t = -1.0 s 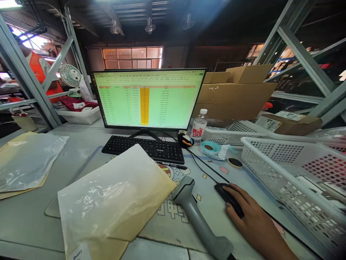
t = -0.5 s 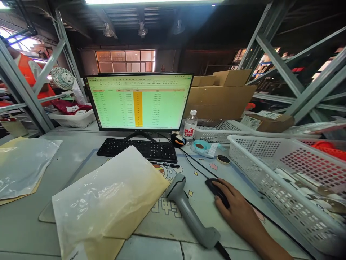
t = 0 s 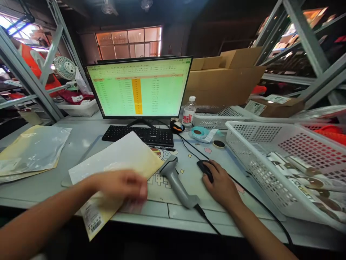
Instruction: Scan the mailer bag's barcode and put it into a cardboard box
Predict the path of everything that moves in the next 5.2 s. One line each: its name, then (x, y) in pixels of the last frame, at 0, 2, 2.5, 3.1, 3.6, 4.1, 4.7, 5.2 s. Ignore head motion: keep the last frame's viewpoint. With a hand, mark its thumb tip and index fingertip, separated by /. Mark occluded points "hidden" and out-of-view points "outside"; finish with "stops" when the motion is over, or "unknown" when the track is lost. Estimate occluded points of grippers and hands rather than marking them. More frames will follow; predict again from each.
white and yellow mailer bag: (34, 149) (34, 149) (38, 148) (76, 166) (105, 176) (106, 183) stops

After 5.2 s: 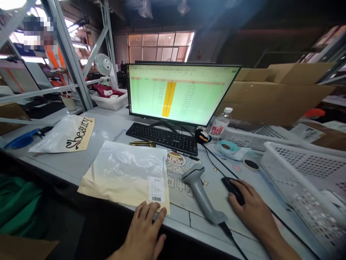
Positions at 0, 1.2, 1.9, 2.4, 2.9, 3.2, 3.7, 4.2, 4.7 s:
left hand: (167, 234)/(167, 211) (159, 231)/(166, 211) stops

